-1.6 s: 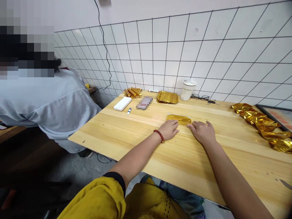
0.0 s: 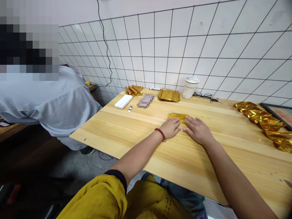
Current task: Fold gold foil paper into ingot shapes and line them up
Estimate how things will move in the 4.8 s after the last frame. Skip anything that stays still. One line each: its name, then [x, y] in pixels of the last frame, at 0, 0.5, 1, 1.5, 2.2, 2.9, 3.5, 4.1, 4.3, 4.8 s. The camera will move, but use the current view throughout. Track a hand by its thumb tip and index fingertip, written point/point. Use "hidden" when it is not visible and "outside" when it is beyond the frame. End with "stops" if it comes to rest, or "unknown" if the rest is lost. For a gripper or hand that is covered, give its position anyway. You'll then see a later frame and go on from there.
left hand: [181, 129]/[182, 124] [181, 129]/[181, 124] [180, 130]/[181, 124] [181, 129]/[182, 122] [180, 129]/[178, 122] [181, 129]/[179, 122] [185, 133]/[183, 121] stops
right hand: [184, 128]/[184, 120] [183, 128]/[184, 122] [190, 124]/[197, 115] [179, 132]/[178, 121] [180, 131]/[179, 122] [180, 131]/[180, 120] [183, 128]/[183, 122] stops

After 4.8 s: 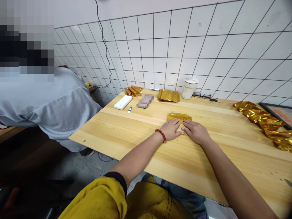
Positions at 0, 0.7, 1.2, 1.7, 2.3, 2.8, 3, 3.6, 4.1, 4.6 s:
right hand: [183, 128]/[182, 123] [182, 129]/[180, 124] [183, 129]/[179, 124] [182, 129]/[180, 124] [191, 124]/[191, 125] [182, 129]/[180, 123] [182, 129]/[180, 124] [183, 128]/[181, 124] [190, 123]/[190, 124] [180, 131]/[178, 123]

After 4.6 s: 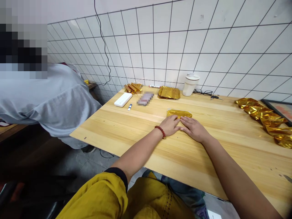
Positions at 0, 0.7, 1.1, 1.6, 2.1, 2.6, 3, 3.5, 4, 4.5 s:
right hand: [180, 128]/[178, 120] [186, 122]/[188, 118] [185, 124]/[188, 112] [182, 130]/[180, 119] [184, 125]/[185, 118] [182, 130]/[180, 120] [182, 130]/[180, 120] [183, 126]/[183, 117] [179, 131]/[178, 120] [189, 122]/[187, 119]

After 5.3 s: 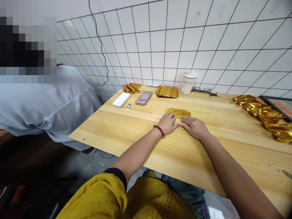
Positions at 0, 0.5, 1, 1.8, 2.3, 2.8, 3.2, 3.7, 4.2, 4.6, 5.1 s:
right hand: [181, 124]/[179, 121] [188, 119]/[188, 120] [179, 130]/[176, 119] [188, 120]/[187, 120] [186, 120]/[186, 109] [180, 128]/[178, 118] [182, 124]/[181, 118] [183, 123]/[183, 114] [182, 123]/[181, 118] [191, 116]/[191, 117] [181, 126]/[179, 118]

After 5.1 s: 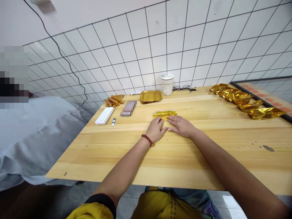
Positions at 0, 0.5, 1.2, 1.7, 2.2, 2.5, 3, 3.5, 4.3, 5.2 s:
right hand: [168, 130]/[165, 121] [173, 121]/[173, 121] [168, 131]/[164, 122] [171, 123]/[170, 122] [169, 128]/[166, 118] [168, 131]/[165, 121] [174, 120]/[175, 120] [169, 133]/[165, 121] [175, 119]/[174, 115] [174, 121]/[174, 120]

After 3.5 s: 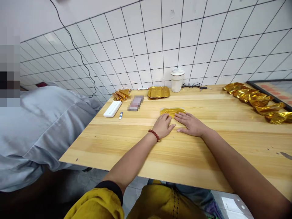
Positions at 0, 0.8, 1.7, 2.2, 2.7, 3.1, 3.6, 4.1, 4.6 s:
left hand: [175, 125]/[173, 119] [175, 125]/[173, 120] [175, 125]/[173, 120] [175, 125]/[173, 120] [170, 122]/[168, 119] [165, 118]/[164, 119] [170, 122]/[170, 116] [168, 119]/[170, 115] [172, 123]/[171, 121]
right hand: [177, 130]/[173, 118] [184, 116]/[183, 112] [182, 118]/[182, 118] [175, 128]/[172, 118] [175, 125]/[172, 118] [183, 117]/[182, 118] [183, 117]/[183, 108] [183, 116]/[183, 111] [178, 122]/[177, 120]

